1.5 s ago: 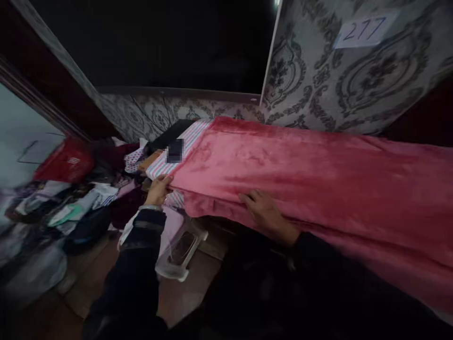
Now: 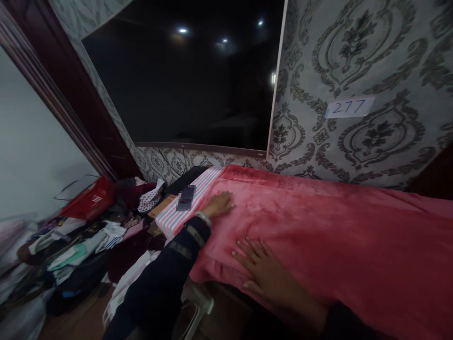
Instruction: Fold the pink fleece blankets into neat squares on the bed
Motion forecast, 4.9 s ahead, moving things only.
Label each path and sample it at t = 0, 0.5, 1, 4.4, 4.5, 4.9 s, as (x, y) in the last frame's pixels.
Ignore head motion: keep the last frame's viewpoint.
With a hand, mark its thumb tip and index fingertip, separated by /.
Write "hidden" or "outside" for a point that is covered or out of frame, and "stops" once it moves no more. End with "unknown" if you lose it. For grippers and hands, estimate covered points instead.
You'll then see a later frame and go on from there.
pink fleece blanket: (368, 241) (380, 242) (449, 267) outside outside outside
left hand: (232, 204)/(232, 194) (228, 184)/(228, 180) (238, 185)/(236, 178) (249, 172)/(246, 171) (303, 186)/(299, 180) (373, 302)/(388, 301)
right hand: (244, 286)/(231, 254) (244, 286)/(234, 249) (244, 281)/(234, 247) (368, 270)/(350, 249) (403, 263)/(374, 242) (407, 248)/(388, 234)

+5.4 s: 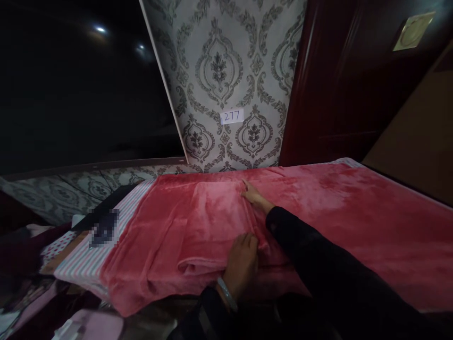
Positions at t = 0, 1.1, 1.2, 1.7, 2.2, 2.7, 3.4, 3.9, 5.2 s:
pink fleece blanket: (301, 208) (308, 206) (309, 206) (309, 212) (307, 216) (305, 217) (304, 213) (298, 210) (290, 211)
left hand: (251, 252)/(260, 242) (266, 257)/(273, 242) (266, 258)/(273, 241) (270, 271)/(275, 248) (205, 262)/(199, 237) (191, 267)/(201, 243) (188, 222)/(188, 208) (224, 211)/(215, 200) (217, 191)/(210, 186)

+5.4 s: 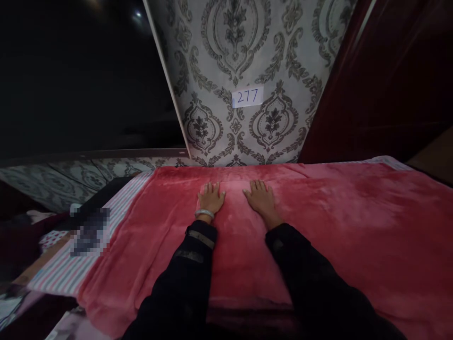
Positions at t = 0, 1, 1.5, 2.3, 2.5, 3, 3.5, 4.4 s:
pink fleece blanket: (315, 219) (324, 222) (328, 223) (339, 226) (347, 236) (345, 229) (342, 230) (331, 231)
left hand: (223, 192)/(217, 183) (220, 192)/(219, 184) (228, 214)/(227, 200) (232, 230)/(230, 212) (229, 258)/(232, 235) (228, 276)/(230, 248) (227, 278)/(230, 250) (219, 255)/(214, 233)
right hand: (245, 190)/(251, 182) (255, 191)/(260, 182) (233, 216)/(230, 202) (271, 224)/(275, 208) (240, 248)/(240, 226) (266, 265)/(274, 240) (267, 255)/(267, 228) (213, 237)/(208, 220)

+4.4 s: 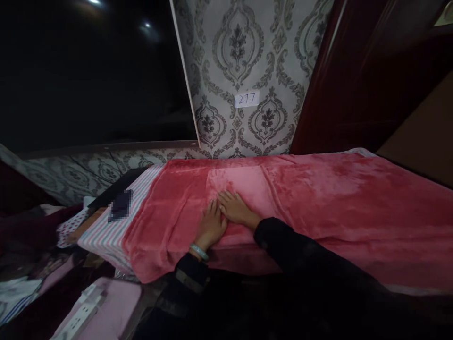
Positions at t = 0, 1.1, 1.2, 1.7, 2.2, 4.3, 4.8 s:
pink fleece blanket: (308, 194) (307, 191) (308, 192) (315, 195) (317, 197) (305, 175) (256, 192)
left hand: (226, 216)/(221, 203) (227, 196)/(223, 185) (226, 195)/(223, 185) (232, 203)/(229, 191) (241, 227)/(239, 213) unknown
right hand: (220, 204)/(216, 194) (241, 191)/(244, 181) (249, 190)/(253, 180) (258, 198)/(259, 186) (262, 229)/(265, 212) (227, 192)/(219, 164) (187, 235)/(188, 222)

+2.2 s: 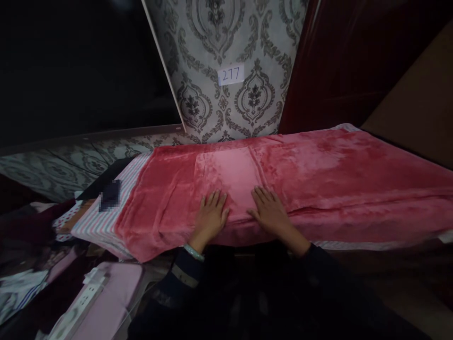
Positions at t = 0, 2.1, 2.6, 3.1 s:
pink fleece blanket: (297, 172) (281, 150) (243, 173) (247, 175)
right hand: (248, 206)/(251, 191) (208, 173)/(197, 146) (177, 218)/(177, 207) (194, 211)/(195, 196)

